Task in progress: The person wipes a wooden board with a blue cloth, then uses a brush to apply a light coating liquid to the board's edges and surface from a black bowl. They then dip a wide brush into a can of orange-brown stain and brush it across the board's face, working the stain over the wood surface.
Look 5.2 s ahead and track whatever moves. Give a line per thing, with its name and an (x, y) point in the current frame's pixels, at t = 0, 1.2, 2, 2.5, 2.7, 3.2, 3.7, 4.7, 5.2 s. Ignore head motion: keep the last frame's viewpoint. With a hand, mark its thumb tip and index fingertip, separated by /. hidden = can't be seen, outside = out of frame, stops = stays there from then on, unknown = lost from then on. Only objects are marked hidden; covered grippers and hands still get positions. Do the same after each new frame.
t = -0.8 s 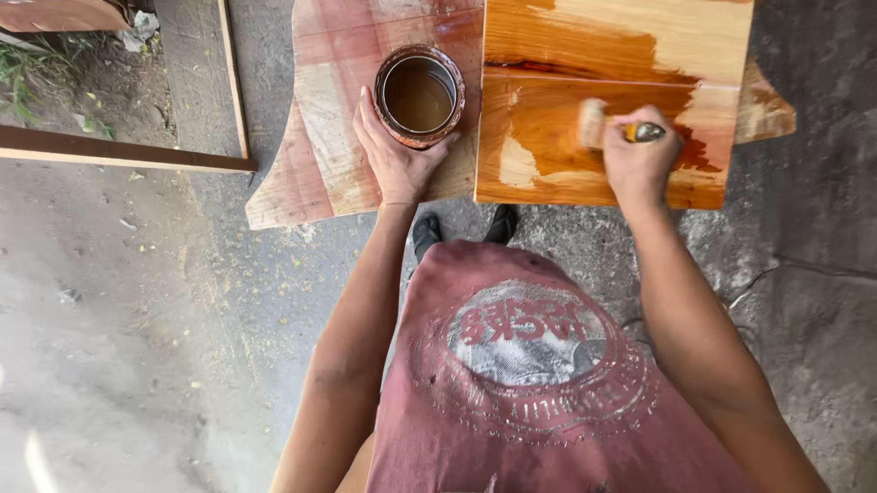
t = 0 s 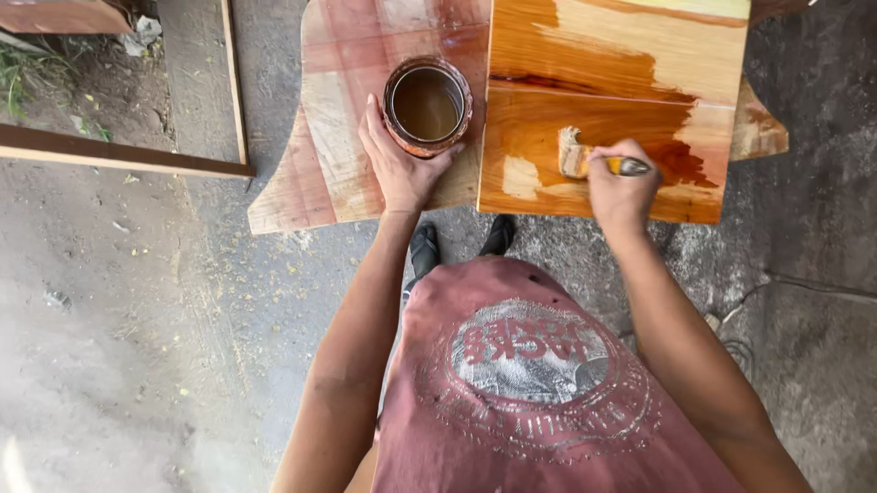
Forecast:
round can of wood stain: (428, 105) (413, 112) (399, 111) (404, 110) (411, 107) (426, 105) stops
wide yellow-handled paintbrush: (598, 162) (722, 203) (723, 162) (622, 101) (654, 90) (624, 13) (635, 0) (578, 29) (535, 90)
left hand: (461, 146)/(366, 99) (448, 156)/(365, 103) (440, 153)/(356, 101) (445, 148)/(363, 96) (451, 151)/(366, 96) (460, 145)/(368, 98) (461, 142)/(369, 96) (460, 145)/(367, 98) (476, 136)/(370, 103)
right hand: (568, 154)/(571, 158) (691, 192)/(693, 194) (704, 162)/(702, 162) (627, 103)/(628, 102) (637, 86)/(640, 88) (595, 11)/(605, 4) (593, 15)/(594, 7) (590, 24)/(603, 27) (548, 86)/(553, 80)

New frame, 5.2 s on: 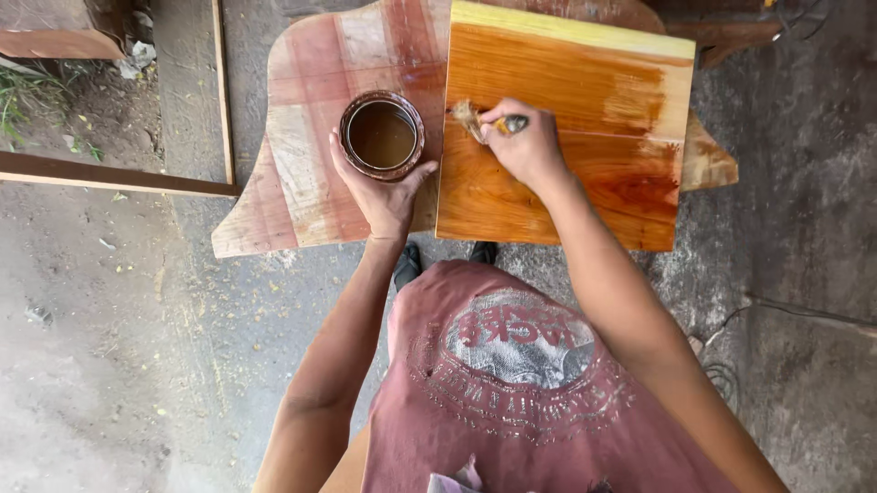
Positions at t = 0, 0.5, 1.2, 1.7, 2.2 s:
round can of wood stain: (381, 134) (409, 138) (428, 173) (418, 163) (420, 181)
wide yellow-handled paintbrush: (491, 123) (536, 140) (518, 184) (719, 137) (701, 128)
left hand: (433, 166)/(329, 136) (434, 166)/(361, 118) (445, 206)/(385, 150) (453, 204)/(377, 144) (460, 220)/(383, 164)
right hand: (503, 119)/(507, 114) (524, 143)/(529, 131) (509, 182)/(516, 174) (707, 126)/(711, 129) (676, 109)/(669, 121)

